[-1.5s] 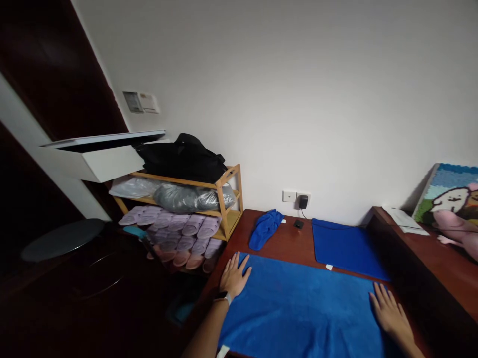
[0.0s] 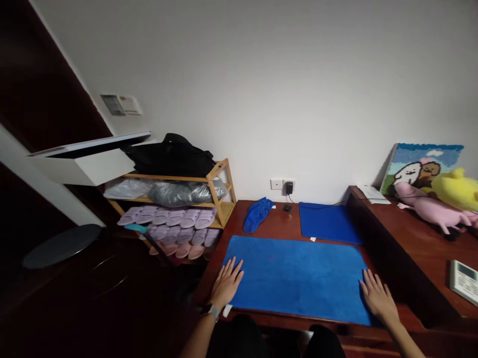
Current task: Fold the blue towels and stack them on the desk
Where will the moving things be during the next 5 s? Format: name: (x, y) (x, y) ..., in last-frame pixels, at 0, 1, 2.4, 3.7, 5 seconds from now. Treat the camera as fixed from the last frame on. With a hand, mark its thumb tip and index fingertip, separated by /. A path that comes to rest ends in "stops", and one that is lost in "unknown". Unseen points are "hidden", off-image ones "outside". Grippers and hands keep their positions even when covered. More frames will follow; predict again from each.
light blue towel: (297, 277) (297, 279) (298, 281) (275, 274) (274, 276)
left hand: (241, 272)/(241, 259) (243, 250)/(242, 240) (241, 250)/(240, 241) unknown
right hand: (361, 283)/(363, 270) (355, 265)/(357, 254) (354, 259)/(355, 253) (321, 236)/(325, 241) (321, 232)/(323, 235)

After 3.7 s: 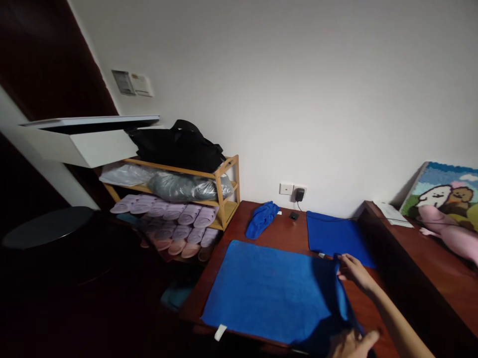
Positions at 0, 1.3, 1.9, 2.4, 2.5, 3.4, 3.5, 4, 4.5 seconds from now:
light blue towel: (280, 293) (277, 294) (269, 290) (256, 293) (255, 293) (282, 274) (297, 294) (340, 296) (388, 329)
right hand: (337, 256)/(340, 261) (338, 251)/(339, 254) (288, 225)/(290, 230) (235, 249)/(230, 246) (235, 249)/(230, 246) (371, 251)/(354, 243) (392, 258)/(371, 248) outside/(440, 282) (452, 242)/(425, 230)

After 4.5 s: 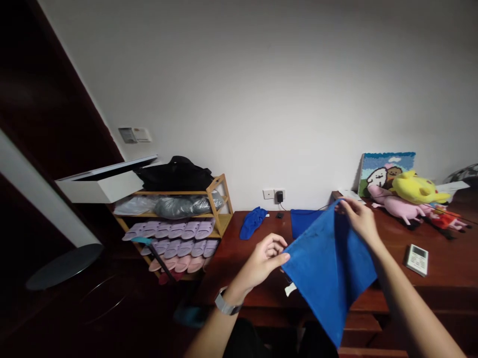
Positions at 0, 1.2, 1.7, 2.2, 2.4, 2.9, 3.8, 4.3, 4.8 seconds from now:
light blue towel: (329, 268) (262, 274) (262, 275) (264, 279) (263, 279) (266, 282) (257, 277) (257, 277) (256, 281)
left hand: (290, 256)/(286, 249) (231, 294)/(229, 296) unknown
right hand: (339, 201)/(336, 200) (295, 296)/(290, 286) (304, 228)/(307, 226) (290, 265)/(288, 257) (287, 296)/(287, 279) (289, 274)/(290, 264) (302, 242)/(304, 235) (291, 273)/(289, 261) (299, 311)/(283, 303)

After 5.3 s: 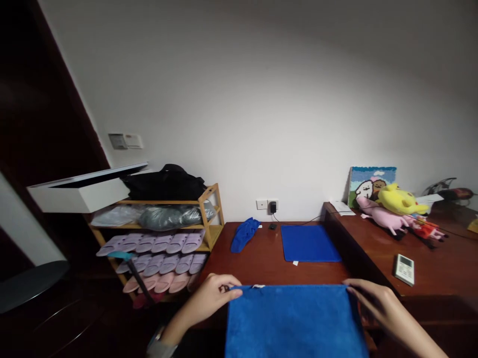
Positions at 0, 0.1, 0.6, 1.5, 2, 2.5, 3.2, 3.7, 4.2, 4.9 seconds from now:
light blue towel: (294, 322) (304, 315) (309, 216) (309, 241) (313, 256) (297, 272) (296, 269) (298, 249) (295, 235) (299, 272)
dark blue towel: (309, 243) (309, 243) (309, 243) (309, 243) (314, 275) (300, 287) (305, 269) stops
left hand: (242, 290)/(242, 291) (257, 276)/(255, 278) (285, 215)/(284, 216) (225, 288)/(229, 278) (289, 270)/(291, 261) (275, 304)/(280, 291) (271, 294)/(274, 298) (261, 230)/(264, 227) (266, 218)/(268, 218) (271, 305)/(276, 307)
right hand: (350, 290)/(341, 287) (348, 275)/(342, 278) (340, 213)/(336, 212) (317, 264)/(315, 256) (319, 288)/(316, 277) (325, 299)/(319, 290) (334, 270)/(332, 273) (338, 228)/(337, 226) (330, 216)/(329, 216) (343, 295)/(339, 293)

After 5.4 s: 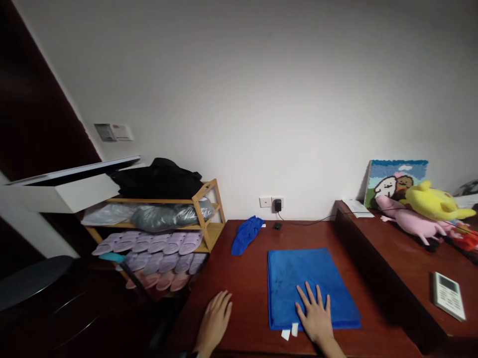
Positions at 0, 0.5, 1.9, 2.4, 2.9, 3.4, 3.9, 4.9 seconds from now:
light blue towel: (310, 283) (318, 247) (319, 239) stops
dark blue towel: (314, 323) (303, 252) hidden hidden hidden hidden hidden hidden
royal blue towel: (247, 234) (247, 234) (240, 293) (265, 340) outside outside outside outside
left hand: (230, 303)/(233, 295) (209, 294)/(210, 283) (209, 295)/(213, 286) outside/(293, 341) (267, 349)/(266, 327) (263, 318)/(262, 295) outside/(298, 350) (220, 339)/(223, 340)
right hand: (296, 302)/(298, 285) (310, 258)/(311, 248) (270, 334)/(263, 323) (296, 356)/(290, 344) (291, 344)/(287, 327) (293, 354)/(286, 333) outside outside/(339, 336)

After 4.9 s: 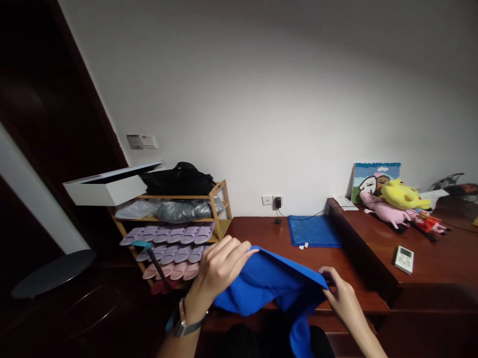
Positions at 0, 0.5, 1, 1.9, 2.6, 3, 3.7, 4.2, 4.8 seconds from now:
royal blue towel: (270, 285) (255, 309) (286, 318) (276, 275) (277, 278) (278, 275) (274, 274) (272, 275) (240, 279)
left hand: (248, 250)/(250, 249) (185, 265)/(175, 268) unknown
right hand: (324, 287)/(319, 276) (386, 310)/(381, 302) (368, 285)/(364, 285) (345, 301)/(342, 300) (319, 257)/(319, 251) (322, 259)/(322, 251) (327, 251)/(330, 247) (324, 247)/(325, 248) (232, 245)/(229, 244)

